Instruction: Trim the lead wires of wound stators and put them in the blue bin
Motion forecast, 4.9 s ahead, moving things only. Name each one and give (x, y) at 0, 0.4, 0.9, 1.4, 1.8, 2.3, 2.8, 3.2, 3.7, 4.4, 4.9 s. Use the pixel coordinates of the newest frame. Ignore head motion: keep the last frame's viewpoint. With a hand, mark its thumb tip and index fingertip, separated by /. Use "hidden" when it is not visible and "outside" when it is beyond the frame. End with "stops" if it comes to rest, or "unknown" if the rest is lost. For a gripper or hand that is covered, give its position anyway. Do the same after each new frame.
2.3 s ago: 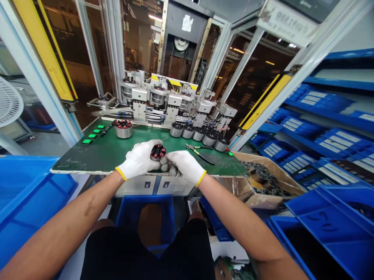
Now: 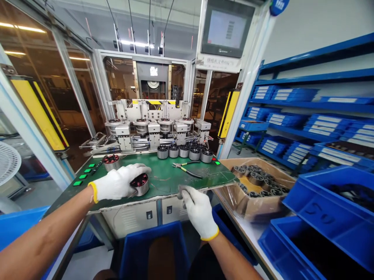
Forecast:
right hand: (182, 193)/(177, 192) (152, 188)/(152, 187) (152, 164)/(151, 164) (117, 223)/(122, 210) (153, 192)/(152, 182) (145, 197)/(145, 199) (165, 170)/(161, 164) (155, 182)/(153, 179) (157, 183)/(153, 181) (156, 186)/(156, 185) (150, 203)/(150, 201)

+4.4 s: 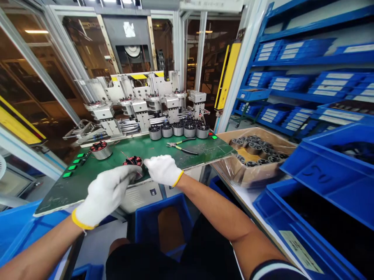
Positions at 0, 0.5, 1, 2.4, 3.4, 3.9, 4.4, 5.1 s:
left hand: (129, 176)/(137, 169) (141, 152)/(144, 149) (136, 177)/(140, 167) (137, 169)/(130, 160) (141, 171)/(140, 153) (141, 172)/(139, 154) (140, 176)/(142, 156) (133, 174)/(129, 149)
right hand: (150, 167)/(150, 166) (146, 184)/(146, 182) (140, 190)/(143, 185) (158, 172)/(156, 169) (144, 160)/(145, 171) (145, 157)/(146, 170) (140, 173)/(137, 184) (169, 188)/(167, 195)

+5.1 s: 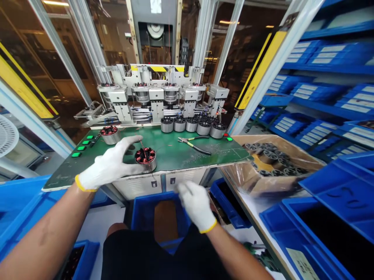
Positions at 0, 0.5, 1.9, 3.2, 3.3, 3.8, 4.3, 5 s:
copper-wound stator: (146, 159) (148, 157) hidden (146, 158) (145, 163) (146, 163) (154, 161) (145, 159)
left hand: (143, 165)/(140, 139) (153, 162)/(149, 146) (149, 163)/(149, 156) (153, 159)/(154, 149) (152, 160)/(155, 154) (145, 164)/(153, 160) (149, 164)/(157, 162) (144, 181)/(157, 176)
right hand: (178, 185)/(175, 193) (162, 153)/(157, 150) (131, 157)/(123, 150) (157, 172)/(158, 175) (158, 170)/(159, 178) (151, 162)/(143, 154) (163, 161)/(161, 157) (160, 161)/(159, 157)

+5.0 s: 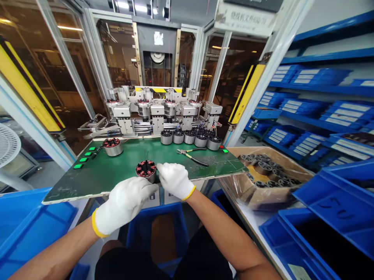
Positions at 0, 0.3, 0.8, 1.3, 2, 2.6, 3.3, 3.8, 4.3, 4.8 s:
left hand: (145, 193)/(157, 188) (152, 164)/(154, 165) (153, 168)/(156, 165) (147, 180)/(156, 171) (150, 176)/(157, 168) (150, 181)/(150, 158) (151, 180)/(150, 159) (150, 178)/(150, 159) (150, 181)/(151, 161) (144, 183)/(153, 163)
right hand: (160, 173)/(160, 168) (163, 181)/(162, 180) (158, 190)/(159, 188) (162, 168)/(157, 162) (162, 174)/(158, 166) (134, 239)/(122, 220) (151, 173)/(152, 186) (151, 168)/(156, 175) (154, 182)/(153, 186) (149, 190)/(148, 199)

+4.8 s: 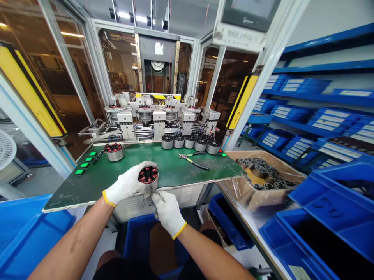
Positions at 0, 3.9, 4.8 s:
copper-wound stator: (148, 177) hidden (140, 269)
green-handled wire cutters: (192, 161) (191, 167) (173, 243)
right hand: (153, 194)/(151, 204) (193, 175)/(192, 159) (197, 241)/(163, 226)

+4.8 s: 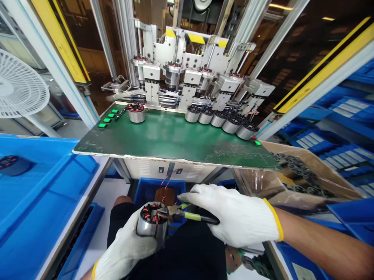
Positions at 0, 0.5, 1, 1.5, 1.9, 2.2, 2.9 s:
copper-wound stator: (153, 222) (151, 227) (149, 231) (144, 234) (147, 235) (147, 231) (148, 228)
green-handled wire cutters: (188, 214) (181, 221) (190, 203) (180, 212) (177, 214) (177, 211) (171, 211)
right hand: (217, 222)/(181, 197) (203, 229)/(178, 208) (209, 215)/(187, 191) (209, 231)/(184, 196) (201, 228)/(179, 201) (198, 224)/(182, 215) (195, 224)/(171, 193)

